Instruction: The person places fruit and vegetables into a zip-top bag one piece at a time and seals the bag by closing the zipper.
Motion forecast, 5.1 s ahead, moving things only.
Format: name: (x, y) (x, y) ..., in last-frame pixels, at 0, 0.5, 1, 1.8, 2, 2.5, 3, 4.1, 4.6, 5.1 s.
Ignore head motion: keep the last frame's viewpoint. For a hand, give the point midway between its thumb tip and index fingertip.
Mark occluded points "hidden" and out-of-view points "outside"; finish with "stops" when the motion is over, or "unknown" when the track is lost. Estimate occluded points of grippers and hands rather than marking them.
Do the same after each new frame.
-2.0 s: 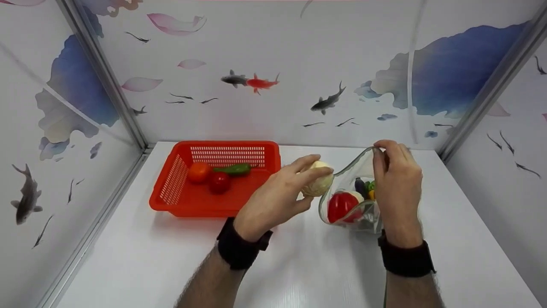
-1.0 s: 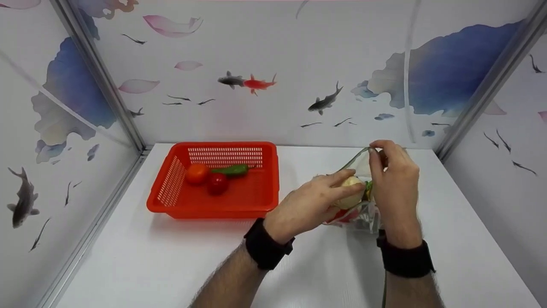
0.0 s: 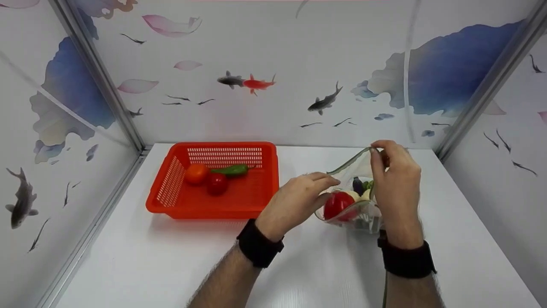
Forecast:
dark red round fruit: (216, 184) (216, 184) (216, 184) hidden hidden hidden hidden (230, 189) (235, 177) (245, 171)
left hand: (339, 192) (308, 181) (276, 177) (246, 179) (240, 179) (231, 181) (236, 186) (238, 190) (242, 177) (254, 170)

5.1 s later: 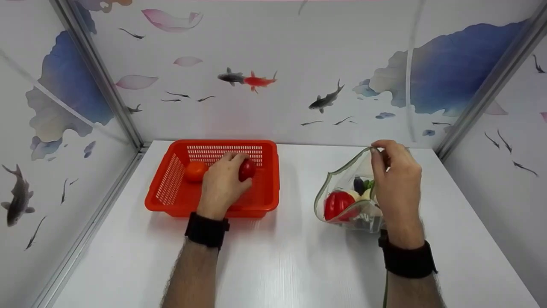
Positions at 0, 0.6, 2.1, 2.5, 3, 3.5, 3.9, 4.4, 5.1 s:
clear zip-top bag: (350, 193) (350, 193) (360, 197) (361, 202) (354, 194) (349, 192) stops
dark red round fruit: (246, 169) (263, 167) (343, 186) (350, 190) (358, 193) stops
long green pepper: (233, 169) (233, 169) (233, 169) (233, 169) (233, 169) (233, 169) (233, 169) (233, 169) (248, 174)
left hand: (254, 168) (273, 169) (349, 191) (355, 194) (343, 186) (305, 172) (272, 160) (251, 169) (243, 173)

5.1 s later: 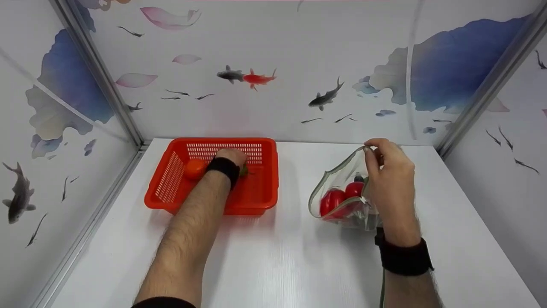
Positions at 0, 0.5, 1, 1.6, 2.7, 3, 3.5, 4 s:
long green pepper: (244, 171) (247, 172) (250, 172) (236, 173) (284, 159) (299, 165) (336, 179) (353, 176)
left hand: (243, 171) (244, 180) (256, 178) (253, 169) (287, 162) (299, 168) (331, 183) (349, 185)

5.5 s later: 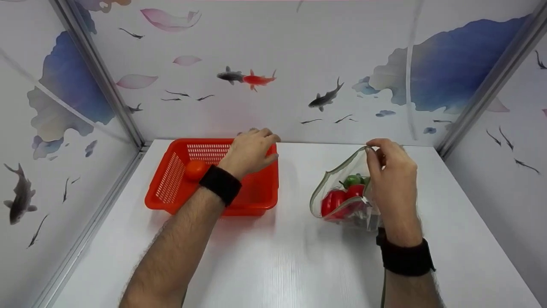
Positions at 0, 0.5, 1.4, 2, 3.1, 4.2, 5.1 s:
orange fruit: (196, 170) hidden hidden hidden (208, 171) (231, 162) (276, 160)
left hand: (282, 149) (253, 151) (219, 164) (210, 170) (218, 172) (239, 165) (284, 161)

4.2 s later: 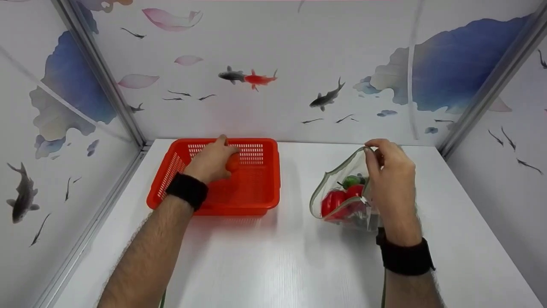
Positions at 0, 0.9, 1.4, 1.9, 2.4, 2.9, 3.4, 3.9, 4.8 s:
clear zip-top bag: (347, 192) (347, 192) (347, 193) (351, 198) (353, 200) (348, 192) (347, 191) (338, 180) (321, 171)
pale round cabbage: hidden hidden hidden hidden hidden hidden hidden (364, 198) (339, 182)
dark red round fruit: (355, 192) (355, 192) (355, 192) (355, 192) (355, 192) (355, 192) (360, 207) (346, 206) (322, 199)
long green pepper: (351, 182) (351, 182) (351, 182) (351, 182) (351, 182) (351, 182) (347, 180) (329, 165) (315, 153)
orange fruit: (232, 162) (277, 159) (307, 168) (339, 180) (354, 176) (358, 185) (357, 186) (345, 168) (330, 160)
left hand: (241, 165) (285, 161) (312, 171) (343, 183) (356, 178) (333, 167) (335, 170) (317, 140) (307, 119)
right hand: (369, 149) (369, 149) (370, 149) (370, 149) (371, 147) (373, 146) (373, 147) (360, 150) (350, 199)

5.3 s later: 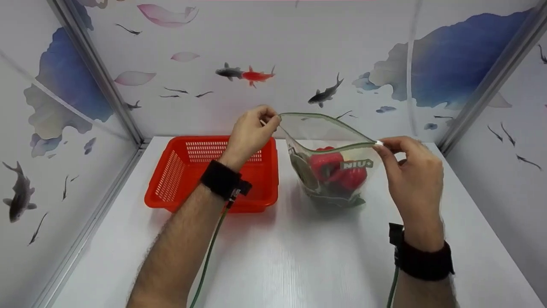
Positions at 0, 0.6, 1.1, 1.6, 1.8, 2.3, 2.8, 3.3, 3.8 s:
clear zip-top bag: (330, 164) (331, 173) (330, 174) (331, 173) (330, 172) (330, 171) (333, 170) (332, 177) hidden
pale round cabbage: hidden hidden hidden (331, 158) (332, 157) (333, 158) (340, 158) (342, 164) hidden
dark red round fruit: (351, 175) (333, 178) (331, 183) (334, 182) (334, 181) (336, 177) (341, 176) (341, 185) hidden
left hand: (284, 121) (340, 133) (349, 142) (341, 144) (335, 147) (316, 152) (298, 151) (287, 162) unknown
right hand: (378, 145) (357, 129) (351, 133) (358, 132) (362, 130) (376, 127) (391, 131) (394, 149) unknown

